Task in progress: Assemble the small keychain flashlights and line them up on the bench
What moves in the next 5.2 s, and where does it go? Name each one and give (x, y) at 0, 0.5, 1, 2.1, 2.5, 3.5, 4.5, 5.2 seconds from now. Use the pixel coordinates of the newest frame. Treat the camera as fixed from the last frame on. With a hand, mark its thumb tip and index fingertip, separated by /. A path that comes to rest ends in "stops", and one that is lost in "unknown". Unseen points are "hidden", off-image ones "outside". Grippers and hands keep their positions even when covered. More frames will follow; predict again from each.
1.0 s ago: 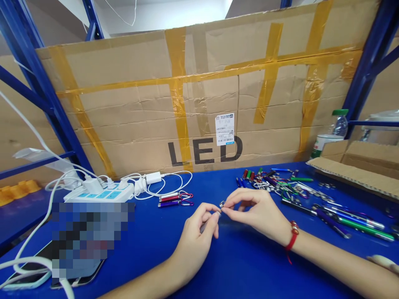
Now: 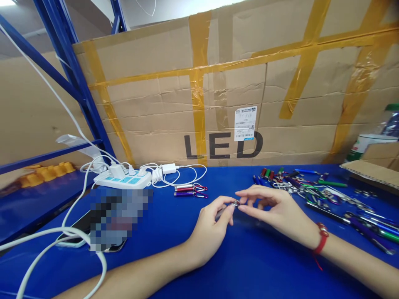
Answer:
silver flashlight body: (223, 210) (227, 213) (228, 212) (227, 211) (229, 213) (232, 220) (231, 216) (239, 222)
small metal end cap with ring: (238, 203) (241, 210) (240, 209) (240, 209) (241, 208) (243, 216) (242, 214) (252, 218)
left hand: (235, 205)/(241, 206) (237, 209)/(241, 215) (239, 207)/(236, 215) (237, 209)/(244, 208) (238, 210)/(240, 217) (240, 218)/(239, 226) (235, 215)/(237, 222) (244, 223)/(257, 214)
right hand: (240, 206)/(234, 198) (242, 214)/(244, 216) (242, 212)/(241, 215) (241, 212)/(244, 213) (242, 214)/(239, 209) (244, 215)/(245, 221) (240, 217)/(246, 219) (252, 224)/(256, 220)

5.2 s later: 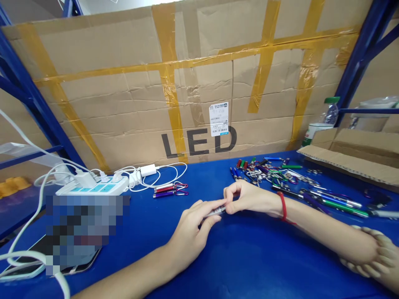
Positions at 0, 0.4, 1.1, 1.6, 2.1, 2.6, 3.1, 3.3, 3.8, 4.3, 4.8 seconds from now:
silver flashlight body: (214, 213) (215, 214) (209, 213) (210, 214) (208, 211) (203, 209) (207, 213) stops
small metal end cap with ring: (224, 208) (225, 212) (218, 207) (219, 211) (218, 206) (243, 180) hidden hidden hidden hidden hidden
small metal end cap with ring: hidden hidden hidden hidden hidden hidden hidden hidden (254, 183) (244, 179) (223, 197)
left hand: (217, 214)/(229, 203) (217, 213)/(230, 212) (216, 208)/(223, 216) (213, 213)/(215, 219) (212, 212)/(213, 215) (213, 202)/(213, 191) (218, 206)/(217, 199) (218, 208)/(218, 202) (219, 208)/(220, 203) (220, 212)/(226, 207) (215, 209)/(223, 207)
right hand: (223, 214)/(229, 209) (221, 221)/(220, 203) (221, 208)/(222, 211) (220, 212)/(225, 214) (214, 207)/(227, 212) (221, 183)/(227, 186) (263, 174)/(264, 173) (269, 175)/(266, 174) (264, 182)/(255, 180) (237, 182)/(231, 181) (216, 198)/(219, 201)

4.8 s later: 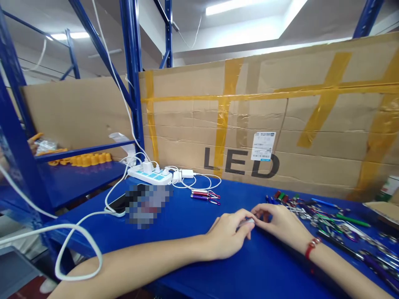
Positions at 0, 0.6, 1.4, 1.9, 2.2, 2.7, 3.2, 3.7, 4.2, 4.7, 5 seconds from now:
silver flashlight body: (246, 223) (237, 220) (234, 224) (234, 221) (235, 221) (235, 218) (236, 221) (239, 229) (237, 227) (237, 229) (236, 226)
small metal end cap with ring: (258, 217) (247, 216) (243, 225) (244, 216) (246, 212) (243, 217) (243, 220) (246, 229) (245, 226) (246, 230) (243, 226)
left hand: (252, 222)/(260, 224) (242, 220)/(247, 220) (237, 228)/(243, 223) (238, 224)/(243, 221) (240, 222)/(244, 227) (238, 218)/(242, 227) (240, 220)/(252, 222) (242, 227)/(252, 237) (241, 225)/(249, 235) (240, 229)/(243, 238) (238, 226)/(238, 234)
right hand: (251, 215)/(253, 219) (247, 213)/(245, 219) (241, 221)/(242, 229) (243, 213)/(240, 216) (245, 211)/(242, 210) (244, 217)/(241, 217) (244, 220)/(241, 219) (248, 228)/(247, 233) (249, 224)/(249, 233) (246, 231)/(252, 239) (241, 226)/(250, 237)

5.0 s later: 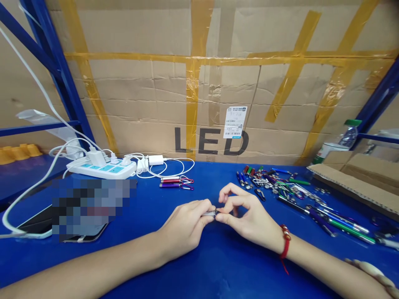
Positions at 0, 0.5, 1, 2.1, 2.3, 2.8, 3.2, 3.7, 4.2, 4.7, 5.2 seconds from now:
silver flashlight body: (208, 213) (205, 209) (207, 209) (202, 206) (203, 208) (205, 209) stops
small metal end cap with ring: (216, 213) (215, 207) (217, 207) (213, 205) (214, 207) (213, 210) (214, 211) (215, 205) stops
left hand: (211, 213)/(211, 222) (211, 211)/(213, 215) (213, 210)/(222, 209) (211, 204)/(217, 204) (210, 206)/(218, 207) (210, 209)/(218, 210) (210, 209)/(218, 210) (211, 209)/(217, 209) (211, 209)/(218, 202) stops
right hand: (213, 214)/(224, 223) (213, 208)/(219, 214) (216, 208)/(225, 213) (217, 208)/(208, 200) (216, 213)/(208, 203) (215, 213)/(212, 212) (215, 212)/(219, 216) (216, 206)/(219, 208) (216, 204)/(218, 208) (218, 201)/(215, 203) (219, 202)/(215, 203)

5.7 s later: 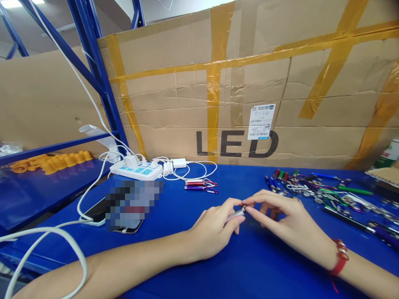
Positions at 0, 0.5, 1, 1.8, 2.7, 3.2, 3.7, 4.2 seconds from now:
silver flashlight body: (235, 214) (235, 212) (238, 212) (238, 214) (239, 221) (236, 217) (232, 218) (236, 217)
small metal end cap with ring: (244, 208) (244, 208) (248, 211) (246, 214) (248, 222) (244, 216) (241, 218) hidden
left hand: (242, 216)/(247, 210) (239, 212)/(244, 220) (239, 211)/(248, 213) (240, 215)/(250, 218) (240, 222)/(241, 228) (238, 217)/(242, 222) (246, 224)/(242, 221) (244, 222)/(256, 217)
right hand: (248, 208)/(242, 205) (249, 207)/(240, 204) (250, 212)/(245, 214) (255, 216)/(247, 220) (247, 220)/(254, 232) (240, 220)/(253, 227) (239, 215)/(250, 221) (242, 211)/(252, 223)

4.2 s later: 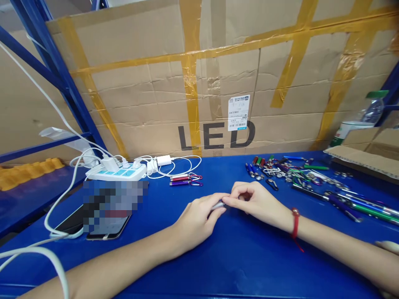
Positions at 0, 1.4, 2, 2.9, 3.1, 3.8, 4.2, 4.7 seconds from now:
small metal end cap with ring: hidden (222, 198) (225, 201) (225, 203) (228, 203) stops
left hand: (225, 209)/(235, 202) (219, 199)/(228, 200) (219, 205)/(227, 211) (221, 206)/(232, 206) (224, 206)/(234, 203) (224, 209)/(233, 211) stops
right hand: (222, 199)/(232, 209) (222, 200)/(224, 201) (225, 203)/(231, 209) (226, 204)/(230, 211) (228, 208)/(231, 209) (229, 210)/(234, 210) stops

